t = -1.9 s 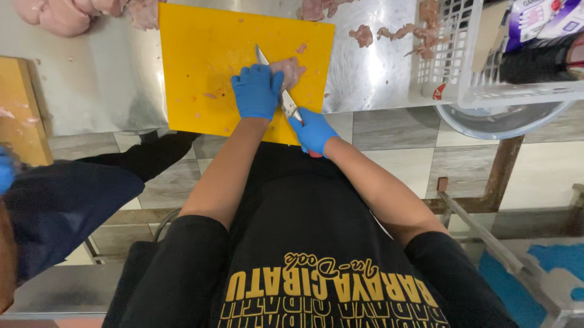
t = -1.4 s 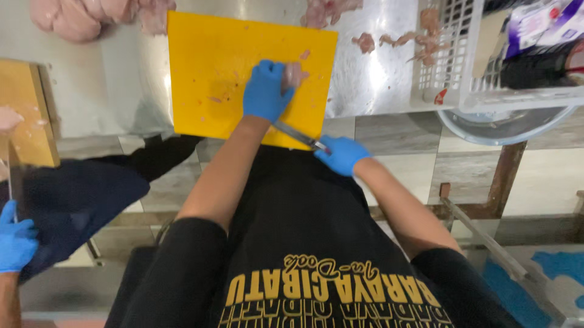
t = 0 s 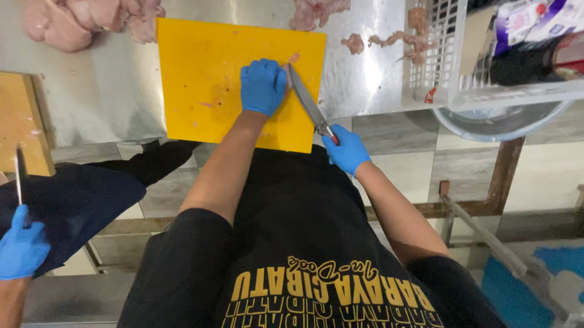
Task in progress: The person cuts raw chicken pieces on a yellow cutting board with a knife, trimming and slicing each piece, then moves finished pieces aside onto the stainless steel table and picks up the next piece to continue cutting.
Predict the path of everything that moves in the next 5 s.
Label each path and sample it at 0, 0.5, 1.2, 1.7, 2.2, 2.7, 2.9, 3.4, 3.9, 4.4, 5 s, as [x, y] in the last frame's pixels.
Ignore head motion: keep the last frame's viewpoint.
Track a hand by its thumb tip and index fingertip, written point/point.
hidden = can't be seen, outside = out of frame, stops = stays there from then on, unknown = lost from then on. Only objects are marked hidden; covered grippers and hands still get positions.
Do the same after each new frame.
red-handled kitchen knife: [312, 108] [292, 86] [279, 91] [269, 87] [270, 84] [263, 85] [257, 98] [263, 115] [286, 134] [289, 110] [285, 103]
small raw chicken piece: [287, 80] [282, 88] [275, 83] [271, 66] [271, 65] [273, 65] [274, 66] [279, 65] [273, 72] [292, 76] [293, 74]
left hand: [285, 70]/[277, 71] [281, 79]/[275, 77] [273, 71]/[269, 70] [271, 51]/[263, 51] [276, 45]/[266, 43] [276, 50]/[266, 50] [276, 48]/[266, 48] [280, 77]/[272, 56] [251, 64]/[248, 53] [280, 70]/[270, 65] [276, 68]/[273, 63]
right hand: [323, 137]/[326, 140] [301, 120]/[308, 119] [278, 124]/[288, 127] [258, 107]/[267, 115] [255, 107]/[264, 115] [247, 105]/[254, 112] [243, 116]/[250, 124] [255, 143]/[265, 147] [277, 168]/[289, 170] [288, 144]/[298, 143] [284, 135]/[295, 132]

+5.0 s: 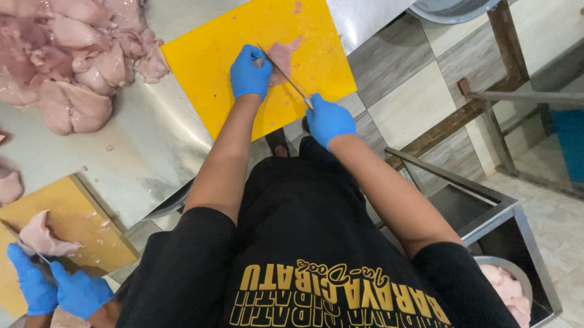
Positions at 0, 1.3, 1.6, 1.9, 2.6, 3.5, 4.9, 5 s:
red-handled kitchen knife: [292, 84] [288, 86] [291, 92] [288, 96] [287, 102] [280, 137] [277, 89] [292, 97]
small raw chicken piece: [281, 58] [272, 75] [274, 78] [271, 83] [267, 84] [256, 79] [271, 72] [274, 71]
left hand: [264, 62]/[259, 58] [264, 73]/[264, 67] [265, 67]/[272, 62] [265, 73]/[273, 66] [263, 72]/[268, 65] [250, 65]/[260, 58] [262, 89]/[251, 87] [264, 97]/[250, 95]
right hand: [308, 112]/[315, 104] [295, 98]/[305, 102] [298, 106]/[310, 113] [296, 110]/[305, 117] [296, 118]/[306, 127] [300, 150]/[305, 148] [293, 118]/[301, 110] [313, 126]/[321, 121]

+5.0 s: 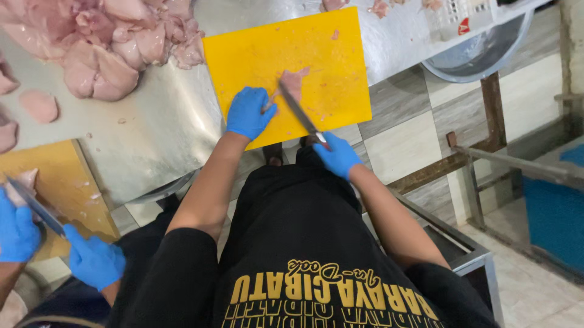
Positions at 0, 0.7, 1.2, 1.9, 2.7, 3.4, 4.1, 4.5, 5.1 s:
red-handled kitchen knife: [301, 114] [322, 119] [310, 109] [334, 91] [372, 62] [379, 3] [379, 3] [379, 3] outside
small raw chicken piece: [292, 84] [292, 84] [292, 84] [292, 84] [272, 101] hidden hidden hidden hidden
thin raw chicken slice: [270, 100] [266, 106] [259, 104] [256, 125] hidden hidden hidden hidden hidden
left hand: [275, 107]/[262, 103] [256, 110]/[258, 89] [239, 101]/[231, 88] [259, 122]/[277, 109] [285, 83]/[263, 69] [252, 26]/[233, 14] [298, 141]/[280, 101] [306, 129]/[288, 87] [239, 57]/[222, 51]
right hand: [315, 145]/[323, 142] [329, 152]/[337, 152] [324, 138]/[333, 135] [341, 125]/[350, 125] [363, 101]/[365, 101] [352, 46]/[360, 29] [443, 127]/[387, 93] [472, 91]/[424, 63] [354, 28]/[371, 15]

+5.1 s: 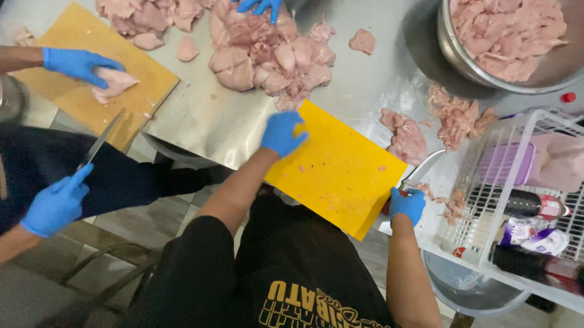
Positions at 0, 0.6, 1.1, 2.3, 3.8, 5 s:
red-handled kitchen knife: [415, 176] [420, 184] [420, 184] [404, 176] [336, 191] [347, 172]
large raw chicken breast: [232, 68] [255, 99] [264, 119] [251, 141] [342, 159] [345, 165]
left hand: [309, 132]/[303, 119] [254, 87]/[239, 83] [280, 112]/[264, 106] [249, 132]/[246, 127] [325, 171]/[321, 159] [339, 163]/[335, 157]
right hand: [393, 188]/[410, 192] [371, 267]/[381, 248] [381, 259]/[383, 256] [372, 198]/[389, 199] [331, 223]/[338, 220] [349, 201]/[359, 202]

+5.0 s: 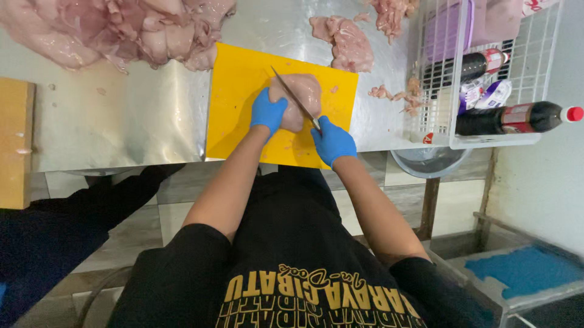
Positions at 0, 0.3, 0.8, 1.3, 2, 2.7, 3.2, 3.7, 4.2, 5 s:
red-handled kitchen knife: [300, 104] [288, 110] [313, 84] [360, 118] [358, 100] [361, 98] [354, 106] [357, 95] [351, 99] [359, 139]
large raw chicken breast: [296, 99] [274, 120] [274, 112] [270, 110] [270, 115] [270, 115] [270, 115] [270, 115] [271, 111] [299, 105]
oblong raw chicken offcut: hidden [304, 90] [325, 82] [382, 90] stops
left hand: [287, 97]/[279, 91] [276, 98]/[272, 96] [284, 101]/[273, 93] [270, 126]/[258, 99] [324, 246]/[335, 248] [330, 256]/[340, 250] [325, 272]/[333, 259] [338, 73]/[331, 58] [278, 100]/[265, 98] [284, 97]/[278, 93]
right hand: [313, 131]/[322, 127] [299, 130]/[306, 127] [309, 111]/[322, 104] [350, 133]/[358, 140] [351, 118]/[356, 118] [352, 118]/[359, 118] [356, 119]/[360, 123] [351, 120]/[358, 118] [343, 121]/[350, 119] [341, 158]/[340, 160]

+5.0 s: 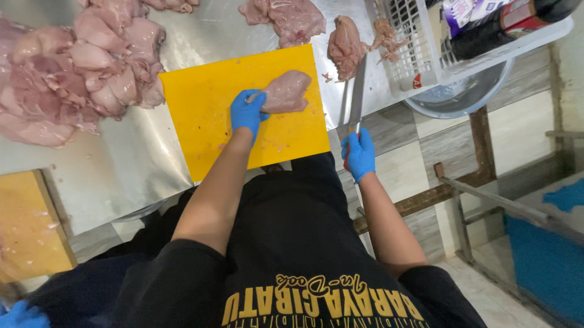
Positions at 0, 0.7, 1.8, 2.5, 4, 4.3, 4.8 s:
red-handled kitchen knife: [356, 105] [350, 101] [294, 112] [292, 141] [313, 128] [313, 126] [303, 106]
large raw chicken breast: [285, 93] [310, 95] [306, 102] [302, 102] [303, 97] [307, 98] [309, 99]
left hand: [268, 90]/[262, 88] [305, 96]/[297, 96] [280, 105]/[275, 106] [279, 101]/[273, 102] [285, 91]/[280, 91] [299, 100]/[287, 96] [296, 99]/[287, 97]
right hand: [349, 130]/[348, 132] [344, 136]/[347, 128] [292, 142]/[301, 139] [296, 165]/[303, 162] [320, 162]/[326, 162] [318, 161]/[327, 158] [306, 137]/[314, 136]

